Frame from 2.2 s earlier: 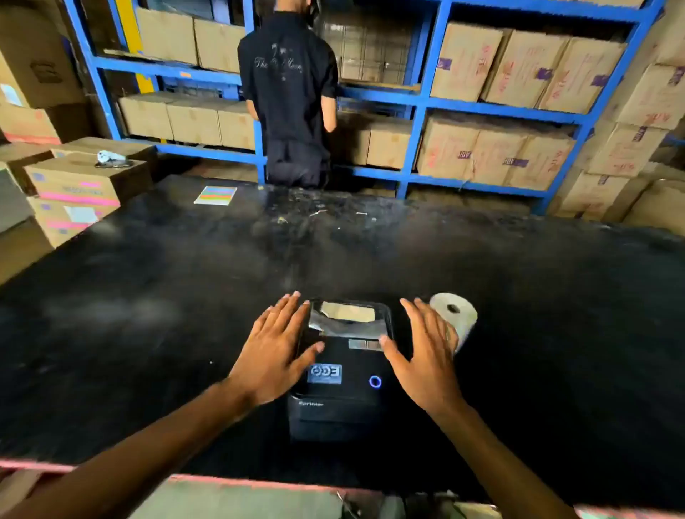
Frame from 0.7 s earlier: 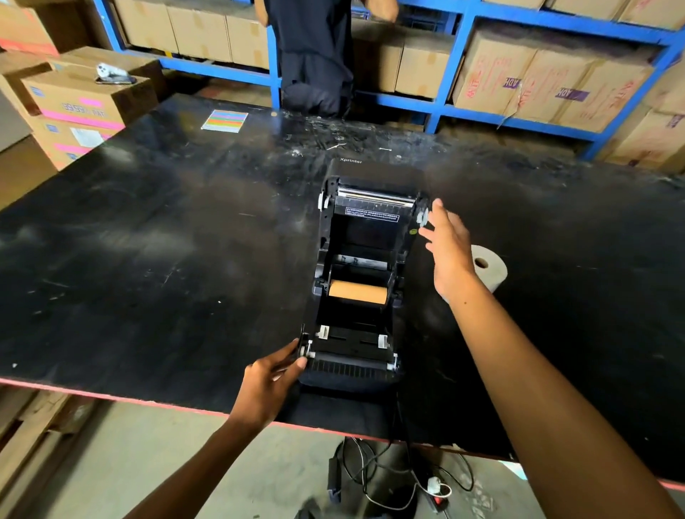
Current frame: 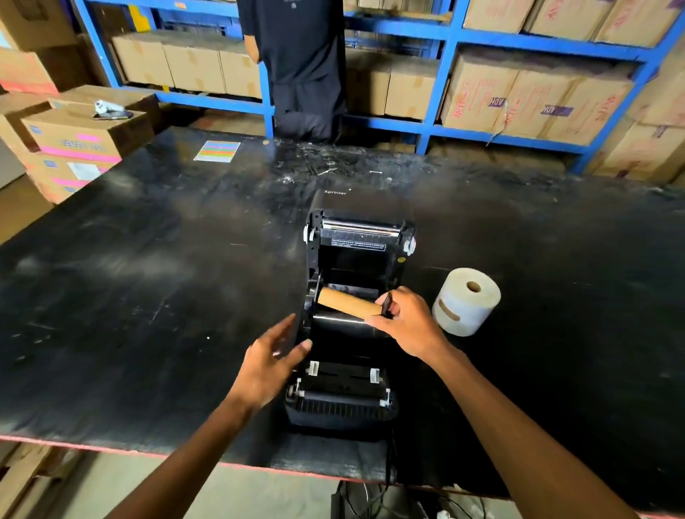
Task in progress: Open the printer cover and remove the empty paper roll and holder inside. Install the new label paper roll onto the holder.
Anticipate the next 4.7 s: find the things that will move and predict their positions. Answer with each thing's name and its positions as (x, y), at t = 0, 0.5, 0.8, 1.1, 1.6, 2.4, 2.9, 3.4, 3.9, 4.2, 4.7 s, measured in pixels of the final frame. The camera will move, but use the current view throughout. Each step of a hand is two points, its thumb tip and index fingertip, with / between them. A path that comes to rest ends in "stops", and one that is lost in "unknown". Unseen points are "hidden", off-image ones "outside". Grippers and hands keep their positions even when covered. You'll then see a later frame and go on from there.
empty brown cardboard core: (350, 304) (465, 358) (533, 380) (527, 386) (477, 359) (477, 380) stops
black roll holder spindle: (383, 307) (493, 364) (569, 388) (559, 389) (518, 367) (491, 400) stops
black holder end plate: (317, 295) (432, 344) (469, 331) (465, 354) (462, 357) (456, 360) (456, 360) hidden hidden hidden hidden
white label paper roll: (466, 302) (466, 302) (466, 302) (466, 302) (466, 302) (466, 302) (469, 297) (497, 306) (538, 333) (547, 342) (530, 344)
brown tape strip: (447, 310) (447, 310) (447, 310) (447, 310) (447, 310) (447, 310) (470, 304) (498, 296) (565, 338) (585, 353) (615, 447)
left hand: (310, 344)/(296, 315) (439, 339)/(445, 340) (476, 341)/(468, 330) (469, 372)/(463, 346) (481, 370)/(476, 352) (483, 377)/(471, 358) (437, 292)/(447, 312) (475, 285)/(475, 305) (547, 319)/(525, 328) (553, 330)/(539, 335) (514, 320)/(514, 338)
right hand: (367, 321)/(375, 310) (491, 360)/(493, 342) (566, 381)/(572, 364) (560, 380)/(556, 367) (548, 360)/(539, 361) (522, 375)/(528, 383) (455, 305)/(468, 288) (519, 302)/(508, 310) (566, 327)/(546, 315) (563, 335)/(565, 342) (574, 426)/(590, 432)

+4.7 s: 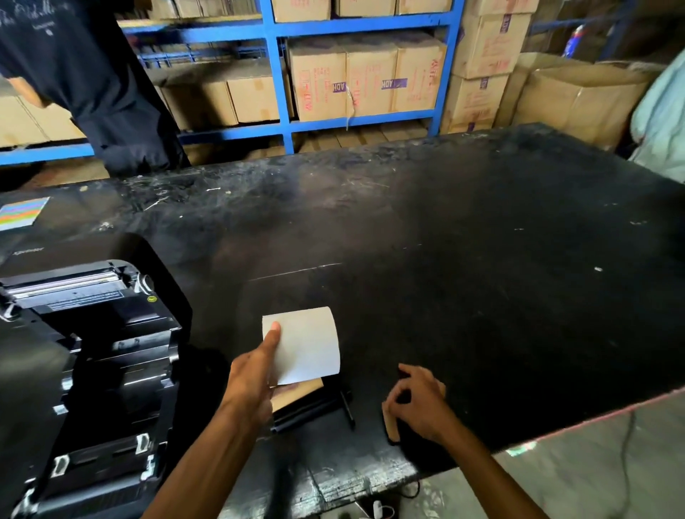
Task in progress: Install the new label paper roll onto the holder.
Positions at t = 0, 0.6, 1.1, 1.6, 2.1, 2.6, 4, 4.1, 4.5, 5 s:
black roll holder spindle: (312, 411) (311, 410) (351, 341) (342, 296) (327, 303) hidden (273, 297) (269, 299) (238, 307) hidden
black holder end plate: hidden hidden hidden hidden hidden hidden (270, 288) (266, 289) (236, 309) hidden
white label paper roll: (303, 345) (291, 351) (243, 341) (264, 332) (281, 315) (301, 315) (316, 303) (312, 304) (286, 303) (172, 342)
left hand: (281, 325)/(289, 343) (264, 333)/(272, 347) (201, 333)/(217, 332) (224, 324)/(242, 324) (247, 301)/(259, 308) (273, 297)/(276, 303) (259, 308)/(260, 292) (259, 313)/(257, 294) (231, 322)/(230, 306) (102, 352)/(113, 338)
right hand: (386, 403)/(390, 407) (334, 387)/(354, 388) (376, 333)/(383, 332) (373, 291)/(378, 274) (329, 295)/(333, 266) (313, 296)/(319, 276) (332, 279)/(326, 281) (328, 281)/(321, 281) (295, 280)/(295, 273) (189, 327)/(204, 295)

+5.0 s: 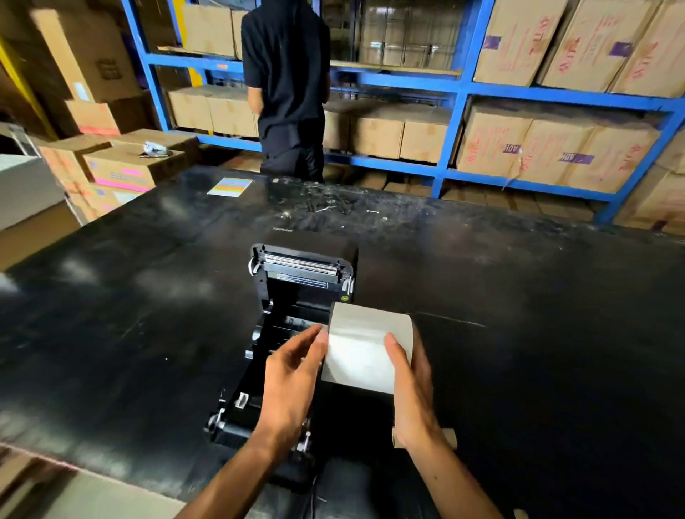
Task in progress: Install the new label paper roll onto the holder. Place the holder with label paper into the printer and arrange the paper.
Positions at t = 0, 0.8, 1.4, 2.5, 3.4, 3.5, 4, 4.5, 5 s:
white label paper roll: (367, 348) (273, 348) (268, 346) (288, 357) stops
left hand: (326, 334)/(332, 325) (245, 345)/(260, 341) (248, 344)/(262, 341) (262, 364)/(265, 349) (257, 370)/(245, 382) (255, 373)/(242, 384) (250, 379)/(233, 398) (252, 380)/(245, 397) (251, 382)/(246, 394)
right hand: (386, 341)/(401, 317) (277, 346)/(312, 320) (266, 352)/(307, 315) (290, 373)/(322, 337) (304, 387)/(300, 393) (302, 390)/(298, 394) (302, 399)/(294, 399) (299, 399)/(291, 405) (302, 403)/(296, 411)

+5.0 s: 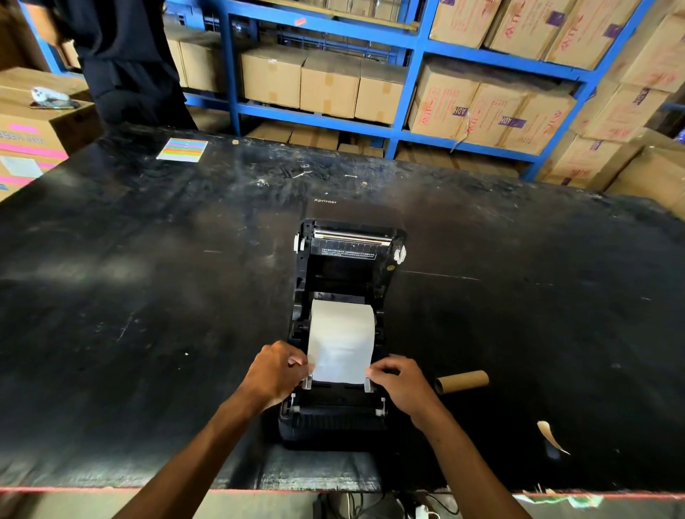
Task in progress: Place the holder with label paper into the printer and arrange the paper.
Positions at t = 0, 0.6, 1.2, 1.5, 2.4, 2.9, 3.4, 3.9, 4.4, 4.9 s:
white label paper roll: (342, 335) (342, 336) (343, 336) (342, 335) (341, 338) (341, 340) (342, 341) (345, 348) (347, 359) (347, 358)
left hand: (312, 361)/(308, 374) (308, 363)/(306, 375) (310, 363)/(307, 367) (308, 361)/(304, 368) (311, 366)/(305, 375) (310, 365)/(306, 369) (330, 401)/(317, 387) (299, 451)/(311, 450) (302, 490)/(311, 491) (308, 487)/(314, 478)
right hand: (365, 372)/(364, 380) (365, 370)/(365, 375) (365, 368)/(366, 380) (365, 366)/(364, 372) (361, 368)/(362, 380) (365, 373)/(373, 372) (356, 417)/(352, 417) (358, 441)/(355, 449) (364, 474)/(357, 481) (361, 492)/(355, 495)

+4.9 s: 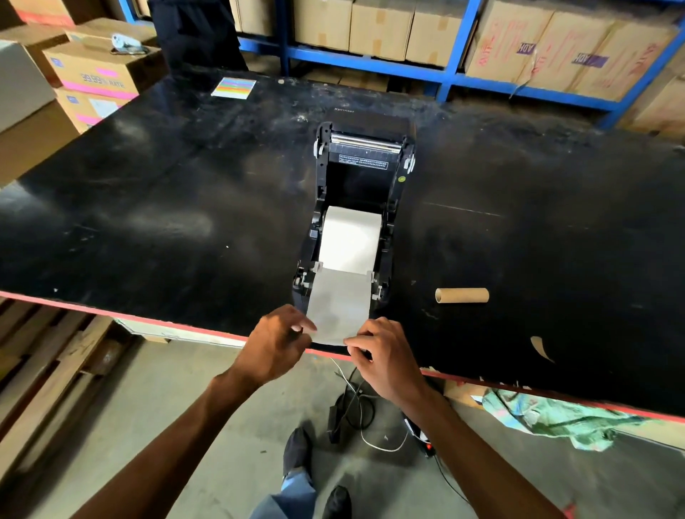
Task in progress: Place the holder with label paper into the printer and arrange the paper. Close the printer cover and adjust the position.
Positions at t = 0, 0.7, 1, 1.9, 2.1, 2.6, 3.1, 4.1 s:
black label printer with hinged cover: (353, 225) (353, 232) (353, 230) (347, 256) (348, 258) stops
white label paper roll: (349, 244) (337, 321) stops
left hand: (307, 333)/(313, 329) (275, 261)/(293, 292) (275, 261)/(292, 293) (298, 249)/(297, 275) (298, 255)/(300, 279) (300, 264)/(308, 288) (300, 263)/(307, 284) (298, 269)/(300, 293)
right hand: (350, 346)/(346, 349) (378, 140)/(384, 122) (383, 148)/(382, 139) (366, 274)/(393, 245) (389, 268)/(390, 280) (387, 275)/(382, 282) stops

